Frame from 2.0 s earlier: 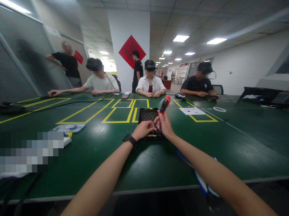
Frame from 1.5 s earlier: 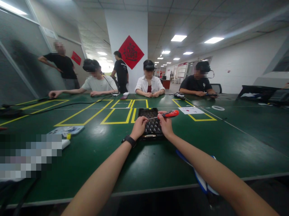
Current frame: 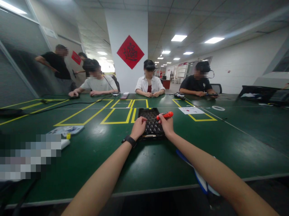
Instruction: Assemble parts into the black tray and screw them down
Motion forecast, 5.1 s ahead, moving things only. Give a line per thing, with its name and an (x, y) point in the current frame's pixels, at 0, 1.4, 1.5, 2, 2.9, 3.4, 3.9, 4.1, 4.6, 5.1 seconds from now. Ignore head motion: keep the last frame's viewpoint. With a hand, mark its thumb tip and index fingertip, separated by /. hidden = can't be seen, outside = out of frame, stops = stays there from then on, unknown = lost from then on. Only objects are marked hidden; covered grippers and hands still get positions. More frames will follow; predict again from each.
red and black screwdriver: (163, 116) (168, 117) (167, 117) (167, 117) (165, 114) (164, 113) (166, 113) stops
left hand: (144, 122)/(146, 120) (147, 124)/(150, 122) (148, 124)/(149, 119) (148, 125)/(148, 119) (148, 127)/(150, 122) (147, 127)/(150, 122) (149, 125)/(150, 122) (149, 126)/(150, 122) (148, 121)/(151, 124) (155, 124)/(156, 133)
right hand: (161, 115)/(159, 118) (169, 113)/(168, 118) (169, 113)/(168, 118) (168, 113)/(168, 118) (164, 111)/(162, 116) (160, 113)/(158, 115) (161, 114)/(159, 114) (162, 113)/(159, 115) (169, 111)/(164, 115) (166, 111)/(162, 116)

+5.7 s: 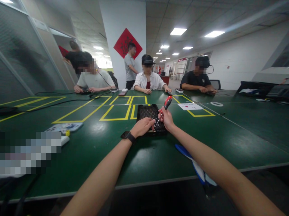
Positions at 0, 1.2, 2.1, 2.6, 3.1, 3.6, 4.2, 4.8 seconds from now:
red and black screwdriver: (165, 107) (163, 106) (161, 106) (161, 105) (159, 105) stops
left hand: (155, 120)/(154, 130) (158, 127)/(155, 126) (157, 126)/(155, 126) (156, 125)/(155, 124) stops
right hand: (164, 108)/(160, 112) (160, 112)/(157, 110) (160, 111)/(156, 110) (158, 112)/(156, 110) (159, 112)/(155, 110) (157, 112)/(152, 111) (156, 112)/(153, 111) (155, 112)/(157, 114)

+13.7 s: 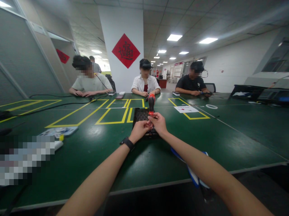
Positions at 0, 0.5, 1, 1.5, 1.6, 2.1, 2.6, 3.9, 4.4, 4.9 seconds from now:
red and black screwdriver: (151, 107) (151, 107) (153, 108) (152, 108) (151, 108) (150, 108) (136, 94) (123, 119) (129, 120) (129, 120)
long black tray: (145, 122) (145, 122) (145, 122) (145, 122) (145, 122) (145, 122) (145, 122) (177, 120) (193, 122) (212, 125)
left hand: (151, 127)/(151, 128) (149, 127)/(151, 128) (153, 128)/(151, 129) (150, 127)/(151, 126) (150, 126)/(151, 126) (151, 126)/(152, 127) (135, 113)/(138, 114) (125, 124)/(124, 126) (130, 124)/(127, 127) (130, 124)/(128, 128)
right hand: (150, 117)/(151, 116) (150, 116)/(148, 117) (150, 116)/(153, 119) (150, 117)/(148, 116) (150, 117)/(148, 116) (148, 118)/(152, 118) (156, 113)/(154, 114) (191, 120)/(192, 119) unknown

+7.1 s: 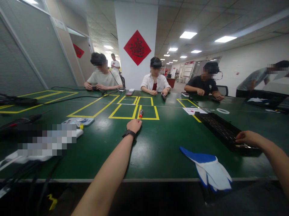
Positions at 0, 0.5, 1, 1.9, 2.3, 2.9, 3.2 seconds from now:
right hand: (235, 141)/(237, 140) (241, 144)/(239, 144) unknown

